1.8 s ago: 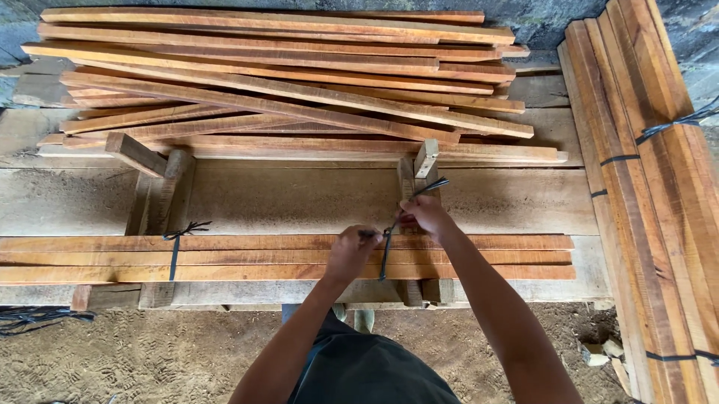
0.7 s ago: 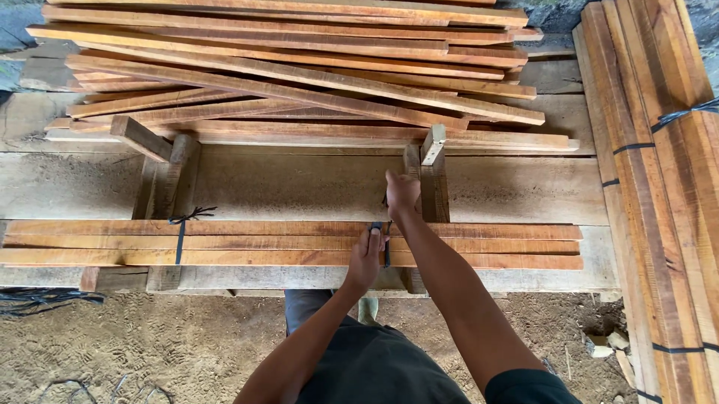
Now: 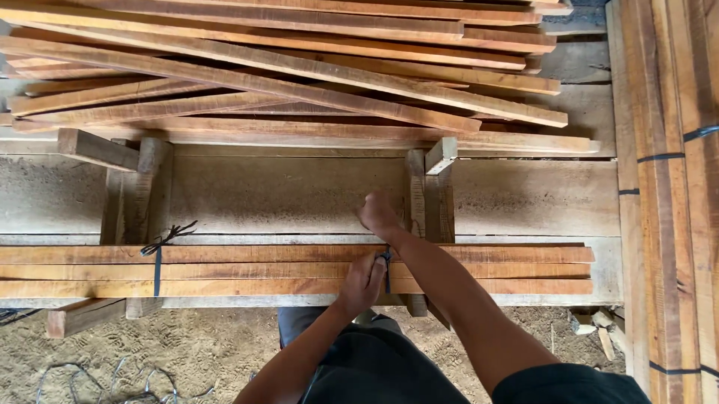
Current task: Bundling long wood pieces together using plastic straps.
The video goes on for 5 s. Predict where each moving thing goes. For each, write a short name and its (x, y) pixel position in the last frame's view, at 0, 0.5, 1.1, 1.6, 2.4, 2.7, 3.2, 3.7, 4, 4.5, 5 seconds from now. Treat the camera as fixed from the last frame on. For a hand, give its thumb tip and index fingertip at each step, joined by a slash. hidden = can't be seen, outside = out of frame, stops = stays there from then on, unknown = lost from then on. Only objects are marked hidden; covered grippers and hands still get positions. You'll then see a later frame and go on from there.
left hand: (378, 256)/(387, 269) (361, 250)/(378, 258) (379, 250)/(389, 270) (374, 249)/(381, 271) (371, 260)/(382, 276) (381, 267)/(381, 270) (377, 239)/(379, 259) (379, 270)/(385, 283) (373, 261)/(381, 277) (369, 246)/(374, 268) (377, 260)/(379, 281)
right hand: (354, 208)/(368, 207) (376, 205)/(374, 216) (408, 191)/(403, 193) (364, 209)/(370, 220) (381, 202)/(381, 211) (366, 212)/(372, 220) (370, 207)/(380, 215) (410, 195)/(402, 205) (366, 212)/(373, 219) (365, 206)/(373, 209) (391, 191)/(391, 216)

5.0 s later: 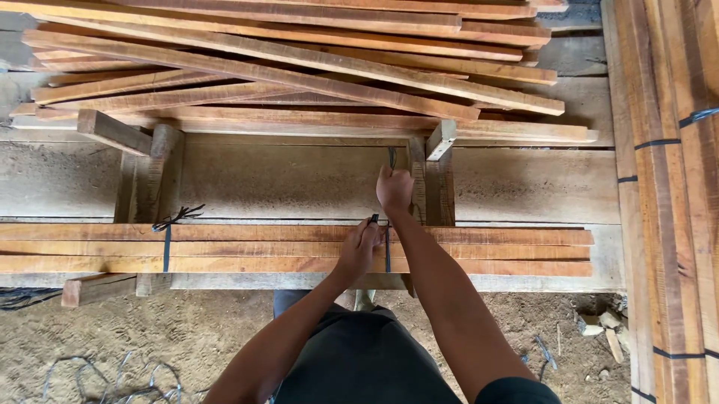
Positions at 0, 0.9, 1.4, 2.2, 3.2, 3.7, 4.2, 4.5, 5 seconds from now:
left hand: (374, 222)/(375, 241) (370, 210)/(375, 231) (363, 196)/(359, 204) (380, 217)/(371, 222) (386, 220)/(387, 212) (389, 223)/(382, 217) (378, 220)/(378, 220) (377, 219)/(374, 219) (380, 224)/(372, 211)
right hand: (388, 166)/(388, 188) (386, 174)/(391, 186) (399, 228)/(399, 240) (384, 242)/(381, 230) (398, 205)/(394, 225) (367, 176)/(364, 187) (382, 230)/(383, 217) (379, 232)/(380, 222) (382, 226)/(380, 223)

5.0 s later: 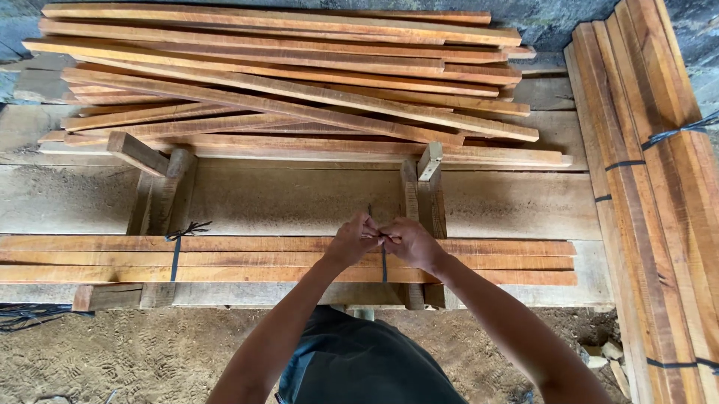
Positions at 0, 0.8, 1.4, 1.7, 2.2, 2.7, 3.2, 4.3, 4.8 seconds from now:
black plastic strap: (383, 249) (384, 249) (382, 243) (383, 243) (386, 246) (388, 245) (384, 245) (379, 276) (379, 276)
left hand: (380, 240)/(372, 227) (379, 244)/(366, 226) (378, 245)/(379, 242) (380, 244)/(380, 242) (377, 250)/(373, 251) (376, 241)/(369, 232) (370, 241)/(374, 242) (354, 231)/(357, 226) (337, 238)/(326, 249)
right hand: (382, 242)/(380, 239) (383, 243)/(383, 243) (387, 238)/(386, 241) (387, 236)/(386, 238) (384, 236)/(391, 235) (384, 232)/(390, 230) (379, 216)/(389, 224) (367, 217)/(383, 231) (368, 224)/(378, 245)

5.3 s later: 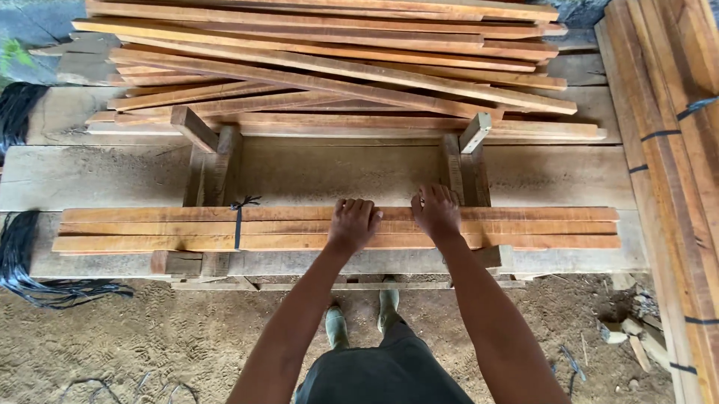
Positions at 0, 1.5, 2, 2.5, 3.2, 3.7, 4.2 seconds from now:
bundle of long wooden slats: (337, 228) (325, 227) (326, 202) (335, 207) (337, 198) (337, 198) (329, 198)
black plastic strap: hidden hidden (387, 253) (395, 232) (399, 239) (371, 182) (381, 245)
left hand: (378, 213)/(369, 209) (277, 239)/(273, 203) (277, 189)/(274, 176) (338, 235)/(327, 181) (275, 217)/(265, 184) stops
right hand: (418, 197)/(421, 190) (389, 246)/(406, 201) (396, 194)/(410, 177) (350, 205)/(369, 175) (406, 219)/(415, 185) (406, 216)/(415, 186) (399, 217)/(411, 185)

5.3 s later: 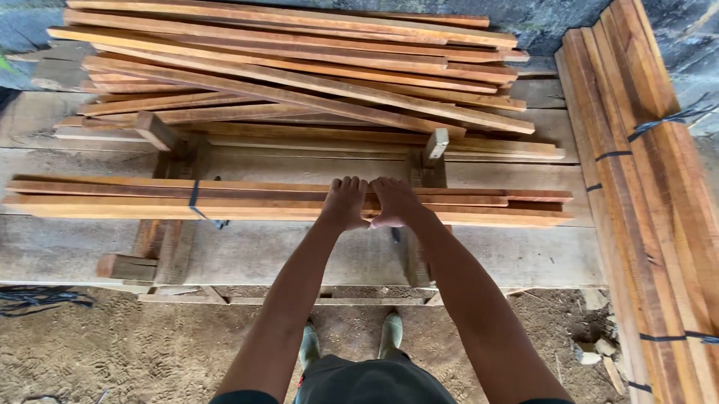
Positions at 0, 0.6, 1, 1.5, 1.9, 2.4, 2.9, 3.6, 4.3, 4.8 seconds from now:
black plastic strap: (395, 233) (392, 204) (389, 205) (398, 230) (399, 230) (401, 231) (401, 231) (393, 202) (391, 231) (391, 199)
left hand: (365, 225)/(361, 188) (371, 220)/(364, 188) (368, 221)/(361, 187) (424, 221)/(415, 188) (425, 217)/(414, 184) (424, 219)/(414, 187) (424, 221)/(415, 187) (374, 219)/(373, 187) (318, 219)/(302, 184) (255, 211)/(227, 182)
right hand: (373, 228)/(375, 193) (486, 222)/(497, 196) (485, 223)/(497, 197) (481, 220)/(494, 192) (515, 224)/(511, 195) (472, 222)/(483, 189) (472, 215)/(478, 188) (460, 214)/(480, 189) (371, 222)/(384, 188) (311, 217)/(336, 187)

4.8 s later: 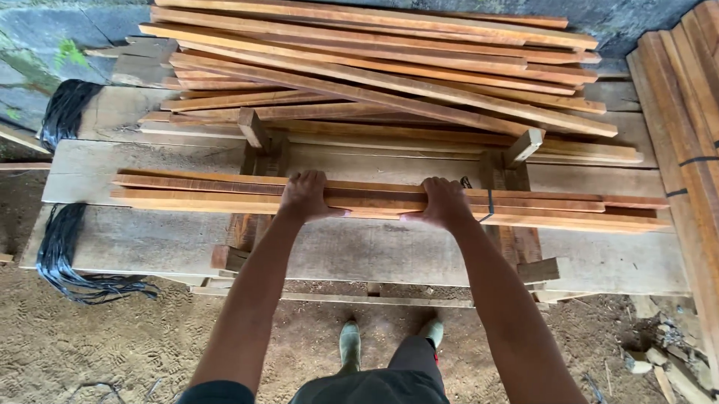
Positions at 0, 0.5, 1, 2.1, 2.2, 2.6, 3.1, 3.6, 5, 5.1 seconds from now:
bundle of long wooden slats: (384, 202) (387, 199) (385, 201) (363, 208) (360, 210) (355, 214) (356, 212) (355, 210) (359, 210) (361, 210)
black plastic strap: (490, 204) (489, 201) (490, 204) (431, 211) (426, 211) (419, 216) (414, 217) (412, 211) (426, 213) (432, 215)
left hand: (345, 213)/(320, 184) (343, 215)/(320, 186) (337, 217)/(324, 188) (211, 215)/(188, 187) (211, 216)/(190, 186) (163, 196)/(162, 184) (126, 186)/(148, 179) (133, 193)/(152, 183) (202, 191)/(186, 183) (215, 199)/(197, 183)
right hand: (405, 220)/(425, 191) (406, 219)/(426, 193) (401, 222)/(421, 193) (275, 223)/(298, 194) (271, 224)/(296, 195) (272, 225)/(299, 196) (179, 218)/(206, 183) (188, 216)/(210, 184) (224, 220)/(232, 180) (250, 220)/(254, 179)

